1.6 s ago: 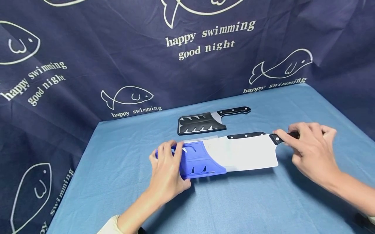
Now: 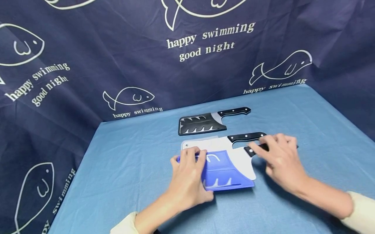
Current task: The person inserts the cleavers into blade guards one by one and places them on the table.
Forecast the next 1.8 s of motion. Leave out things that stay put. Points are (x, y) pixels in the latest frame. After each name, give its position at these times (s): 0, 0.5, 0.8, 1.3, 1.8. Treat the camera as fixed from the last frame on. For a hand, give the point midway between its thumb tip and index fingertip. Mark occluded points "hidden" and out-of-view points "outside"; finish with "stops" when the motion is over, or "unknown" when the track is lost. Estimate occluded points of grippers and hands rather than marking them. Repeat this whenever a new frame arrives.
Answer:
blue blade guard: (215, 171) (213, 166) (210, 164) (212, 167) (215, 171)
steel cleaver with black handle: (240, 160) (235, 156) (232, 154) (233, 156) (235, 161)
right hand: (266, 151) (256, 149) (254, 147) (253, 149) (252, 154)

